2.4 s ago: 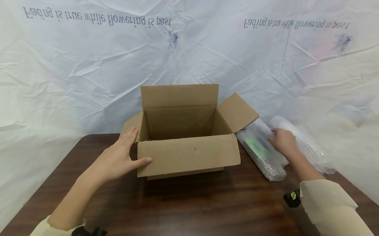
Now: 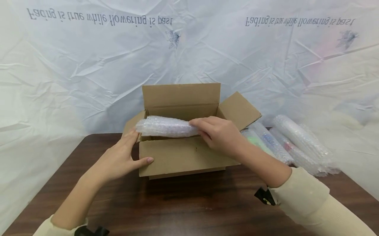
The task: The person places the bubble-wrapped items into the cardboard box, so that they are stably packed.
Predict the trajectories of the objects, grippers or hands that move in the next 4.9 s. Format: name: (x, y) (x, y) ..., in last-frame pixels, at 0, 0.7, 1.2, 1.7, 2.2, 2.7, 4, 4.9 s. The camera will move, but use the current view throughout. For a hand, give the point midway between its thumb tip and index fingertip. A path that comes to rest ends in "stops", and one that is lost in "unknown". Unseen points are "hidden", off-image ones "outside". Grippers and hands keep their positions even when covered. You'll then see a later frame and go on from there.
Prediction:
green bubble-wrapped item: (258, 144) (258, 144) (258, 144) (258, 144) (258, 144) (262, 154) (272, 116) hidden
right hand: (195, 127) (195, 129) (199, 129) (250, 105) (269, 124) (264, 146) (279, 119) (265, 89)

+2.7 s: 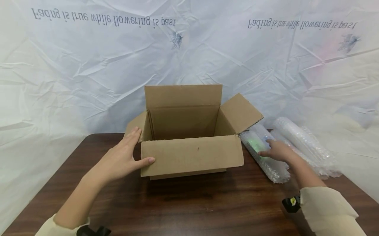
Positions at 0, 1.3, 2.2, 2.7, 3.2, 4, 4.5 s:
green bubble-wrapped item: (265, 156) (277, 121) hidden (207, 100) (189, 123) hidden hidden
right hand: (265, 148) (281, 120) (268, 91) (222, 109) (200, 126) (204, 128) (288, 107)

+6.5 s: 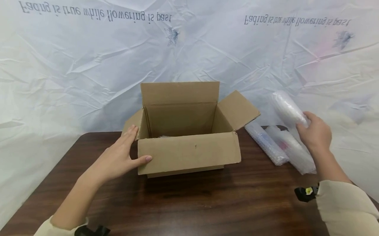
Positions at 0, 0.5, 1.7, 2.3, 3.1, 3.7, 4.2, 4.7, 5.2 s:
white bubble-wrapped roll: (294, 114) (282, 99) (200, 87) (186, 102) (192, 130) stops
right hand: (308, 117) (299, 104) (216, 88) (197, 100) (214, 101) (279, 96) (275, 121) (272, 138) unknown

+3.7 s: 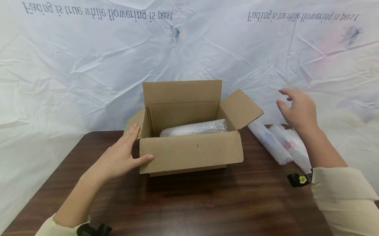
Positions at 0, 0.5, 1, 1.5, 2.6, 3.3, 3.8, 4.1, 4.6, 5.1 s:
blue-labelled bubble-wrapped item: (270, 142) (270, 142) (270, 142) hidden (267, 137) (273, 118) (276, 106) (274, 97) (252, 92) (209, 99)
right hand: (284, 94) (280, 120) (276, 137) unknown

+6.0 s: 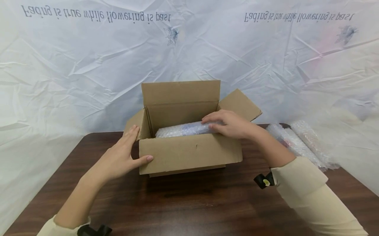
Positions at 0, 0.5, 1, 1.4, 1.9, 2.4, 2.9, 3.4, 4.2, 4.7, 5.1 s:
red-labelled bubble-wrapped item: (286, 141) (286, 141) (286, 141) (286, 141) (286, 141) (288, 146) (286, 145) (284, 133) (277, 108) (267, 99) (243, 91)
right hand: (206, 125) (202, 131) (213, 116) (271, 94) (288, 124) (292, 142) (291, 144) (287, 131) (286, 107) (276, 98) (251, 93)

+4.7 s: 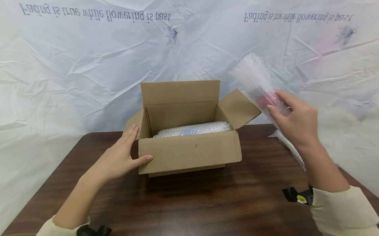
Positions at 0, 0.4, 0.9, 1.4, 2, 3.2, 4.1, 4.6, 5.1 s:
red-labelled bubble-wrapped item: (268, 99) (243, 91) (206, 94) (191, 112) (188, 120) stops
right hand: (275, 99) (251, 93) (216, 95) (198, 111) (193, 119) (267, 94) (323, 137) unknown

